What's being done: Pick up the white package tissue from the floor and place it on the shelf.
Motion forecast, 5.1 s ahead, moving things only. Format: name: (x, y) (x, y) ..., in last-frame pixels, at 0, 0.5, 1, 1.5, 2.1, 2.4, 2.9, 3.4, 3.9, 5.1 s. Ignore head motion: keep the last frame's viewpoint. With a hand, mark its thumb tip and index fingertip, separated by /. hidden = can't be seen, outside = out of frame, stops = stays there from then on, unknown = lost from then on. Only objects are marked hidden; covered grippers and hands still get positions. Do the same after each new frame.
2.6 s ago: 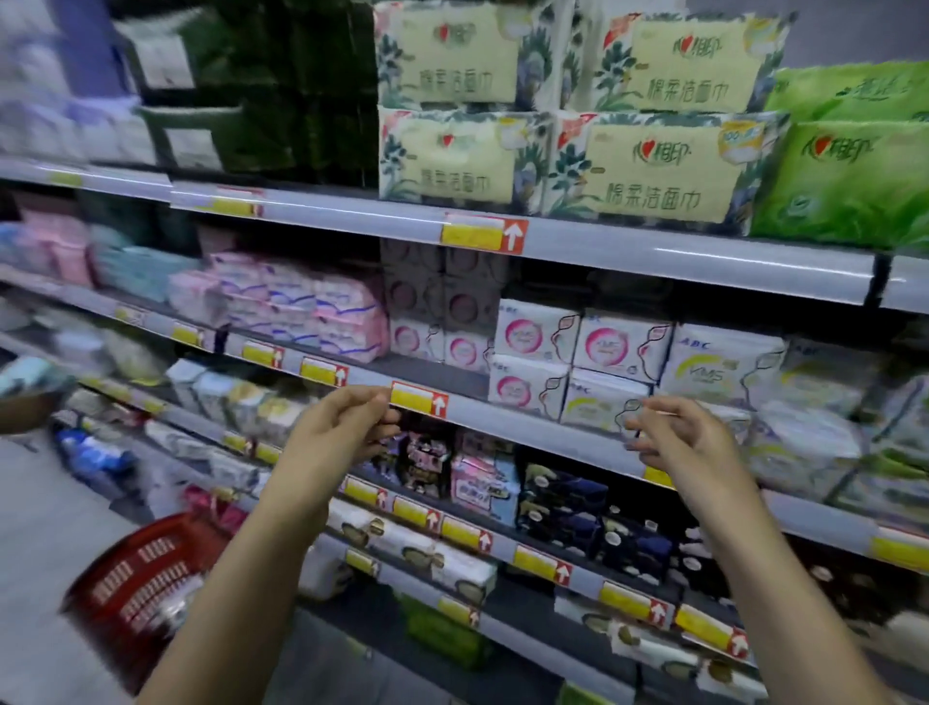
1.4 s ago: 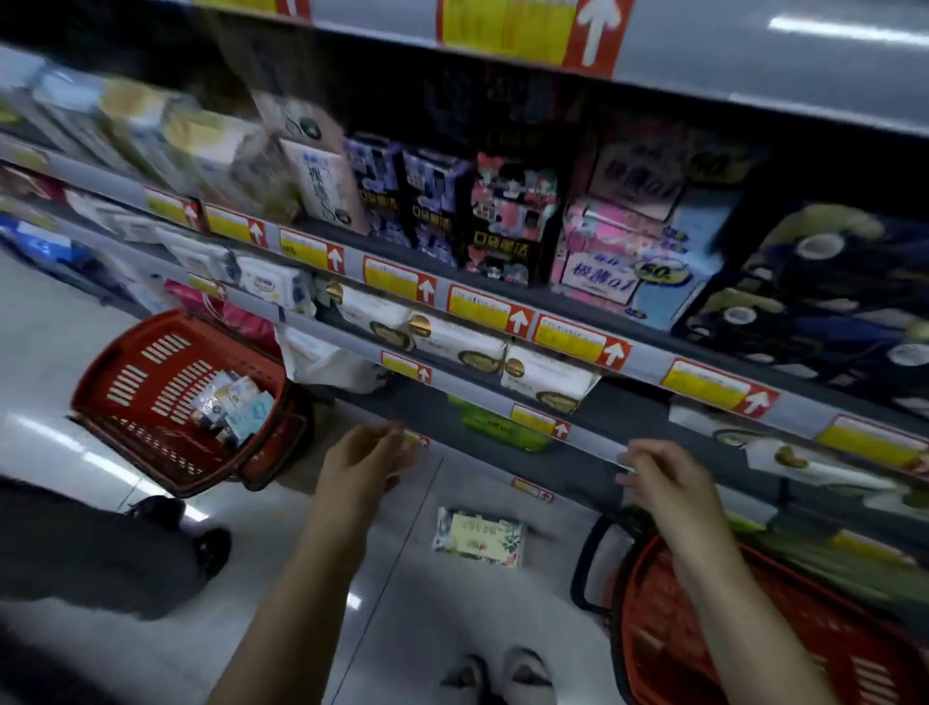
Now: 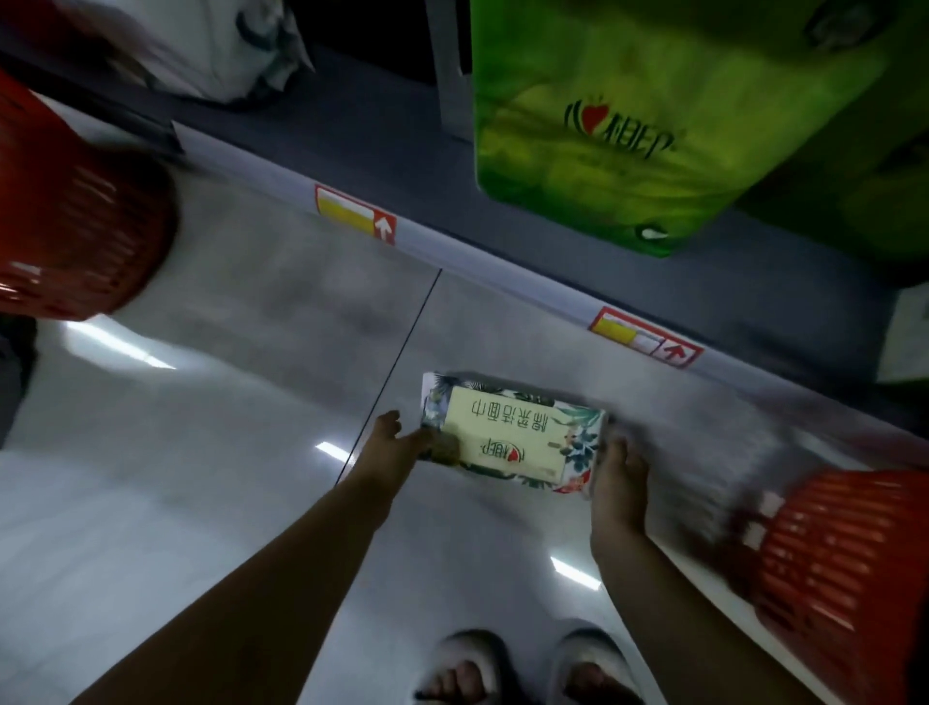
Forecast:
white leaf-print tissue package: (512, 433) (508, 424) (536, 429) (674, 627) hidden hidden hidden hidden hidden hidden
left hand: (439, 431)/(400, 409) (455, 429)/(455, 425) (432, 403)/(437, 421) (379, 514)/(376, 521) unknown
right hand: (617, 437)/(612, 449) (596, 420)/(565, 433) (623, 442)/(608, 448) (780, 430)/(744, 425) unknown

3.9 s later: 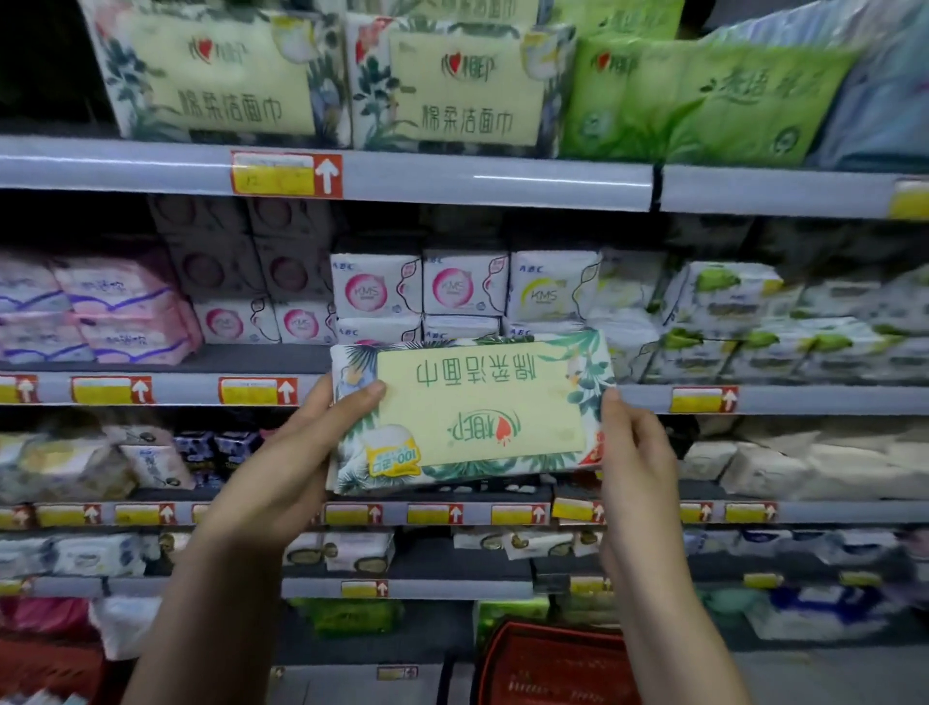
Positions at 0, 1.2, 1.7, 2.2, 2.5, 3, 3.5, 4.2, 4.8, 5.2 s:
white leaf-print tissue package: (472, 408) (718, 260) (704, 221) (681, 209) (724, 239) (718, 283) (736, 232) (598, 87) outside outside
left hand: (383, 388)/(391, 352) (682, 322)/(626, 291) (667, 315)/(631, 303) (682, 331)/(595, 315) (584, 310)/(508, 272) (625, 328)/(535, 286) (637, 258)/(549, 253) (494, 76)/(413, 110) outside outside
right hand: (614, 390)/(587, 404) (903, 341)/(814, 304) (748, 336)/(766, 284) (737, 300)/(733, 274) (914, 272)/(849, 245) (878, 219)/(815, 176) outside/(831, 212) (752, 85)/(675, 76) outside outside

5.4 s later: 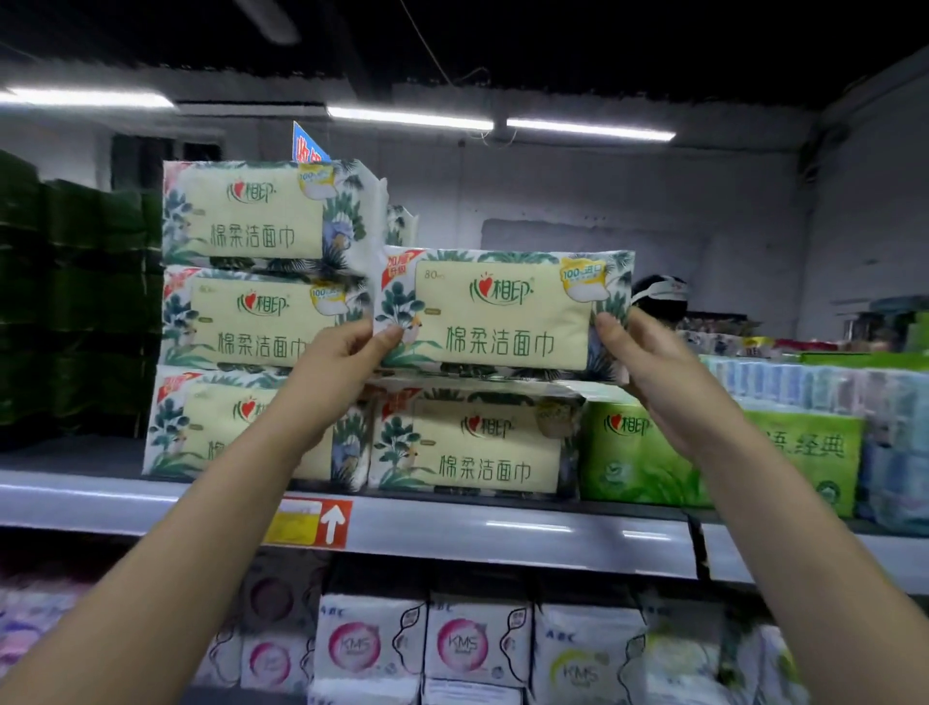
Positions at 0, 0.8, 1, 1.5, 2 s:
white leaf-print tissue package: (504, 313) (491, 334) stops
left hand: (398, 319)/(389, 363) (407, 341)/(382, 371) (419, 366)/(396, 340) (406, 359)/(382, 334) (404, 373)/(383, 338)
right hand: (594, 312)/(575, 308) (562, 331)/(557, 320) (537, 375)/(552, 335) (536, 382)/(556, 347) (535, 385)/(553, 347)

